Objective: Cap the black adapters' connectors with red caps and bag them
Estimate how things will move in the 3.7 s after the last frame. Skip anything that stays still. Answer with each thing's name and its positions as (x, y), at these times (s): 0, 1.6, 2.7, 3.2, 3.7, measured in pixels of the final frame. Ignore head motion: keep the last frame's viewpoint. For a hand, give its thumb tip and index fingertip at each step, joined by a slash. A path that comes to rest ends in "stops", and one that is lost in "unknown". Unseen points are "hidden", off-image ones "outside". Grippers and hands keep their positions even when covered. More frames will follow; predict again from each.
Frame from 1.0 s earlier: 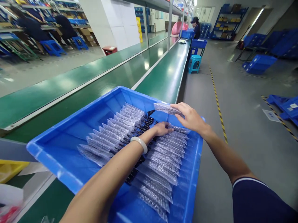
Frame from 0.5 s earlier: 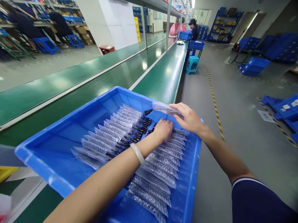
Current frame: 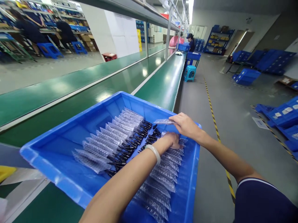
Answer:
left hand: (183, 146)/(178, 140) (146, 214)/(141, 218) (166, 200)/(162, 172) (173, 176)/(163, 169) (173, 161)/(168, 151)
right hand: (175, 123)/(169, 120) (166, 128)/(166, 129) (161, 116)/(161, 116) stops

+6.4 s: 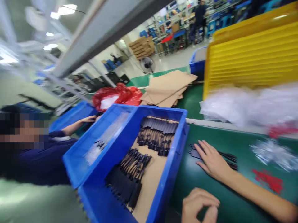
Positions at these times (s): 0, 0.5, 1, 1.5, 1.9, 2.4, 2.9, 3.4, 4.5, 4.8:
black adapter with cables: (196, 155) (199, 157) (229, 161) (255, 182) (256, 181) (252, 179) (256, 182) (249, 173) (247, 174) (258, 188)
left hand: (214, 204)/(221, 206) (204, 166)/(206, 164) (223, 161)/(223, 151) (245, 181)/(244, 174) (246, 182)/(248, 174) (240, 179)/(241, 168) (244, 183)/(247, 172) (239, 177)/(238, 167) (235, 175)/(234, 167) (246, 188)/(244, 176)
right hand: (198, 160)/(196, 147) (210, 163)/(209, 165) (243, 173)/(238, 184) (269, 180)/(254, 173) (270, 180)/(255, 172) (266, 181)/(255, 175) (268, 181)/(255, 173) (267, 185)/(256, 182) (266, 187)/(259, 186) (267, 184)/(263, 186)

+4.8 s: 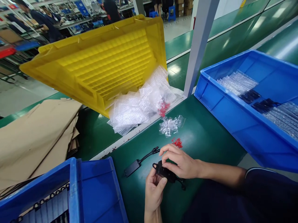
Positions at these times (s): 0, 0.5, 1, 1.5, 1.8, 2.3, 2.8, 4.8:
black adapter with cables: (165, 172) (149, 180) (153, 164) (166, 144) (168, 142) (167, 158) (169, 183) (202, 116)
clear bubble wrap bag: hidden hidden hidden (127, 116) (127, 136) (145, 184) (142, 194) (201, 113)
left hand: (163, 177)/(162, 164) (141, 187)/(145, 169) (148, 166)/(147, 161) (123, 118)/(123, 120) (115, 140)/(113, 144) (158, 183)/(157, 182) (153, 188)/(156, 193) unknown
right hand: (165, 165)/(164, 168) (170, 119)/(168, 119) (168, 172)/(167, 176) (179, 155)/(175, 159) (180, 154)/(177, 158) (182, 163)/(178, 171) (184, 181)/(188, 189) (204, 115)/(206, 117)

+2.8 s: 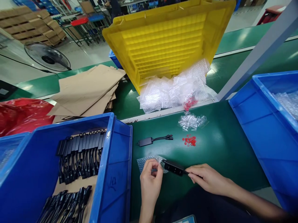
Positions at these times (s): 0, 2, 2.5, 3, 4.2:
black adapter with cables: (174, 168) (228, 126) (241, 123) (242, 125) (242, 125)
black adapter with cables: (146, 142) (146, 142) (146, 142) (132, 174) (163, 155)
clear bubble wrap bag: (150, 164) (228, 123) (240, 120) (241, 123) (241, 123)
right hand: (189, 173)/(189, 182) (231, 126)/(233, 129) (246, 125)/(246, 120) (198, 144)/(194, 144) (166, 147)/(159, 148)

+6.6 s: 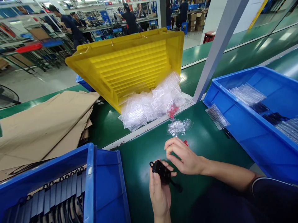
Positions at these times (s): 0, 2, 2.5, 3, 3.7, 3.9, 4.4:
black adapter with cables: (162, 172) (168, 148) (178, 140) (188, 132) (172, 160) (171, 163) (169, 172)
clear bubble wrap bag: hidden hidden hidden hidden (149, 148) (146, 154) (147, 166)
right hand: (169, 156)/(169, 160) (189, 159)/(179, 165) unknown

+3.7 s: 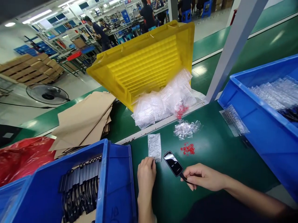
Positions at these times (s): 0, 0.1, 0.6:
black adapter with cables: (173, 164) (172, 167) (170, 174)
clear bubble wrap bag: (155, 147) (151, 152) (150, 165)
left hand: (155, 161)/(157, 160) (158, 162)/(159, 164) (159, 171)/(161, 177)

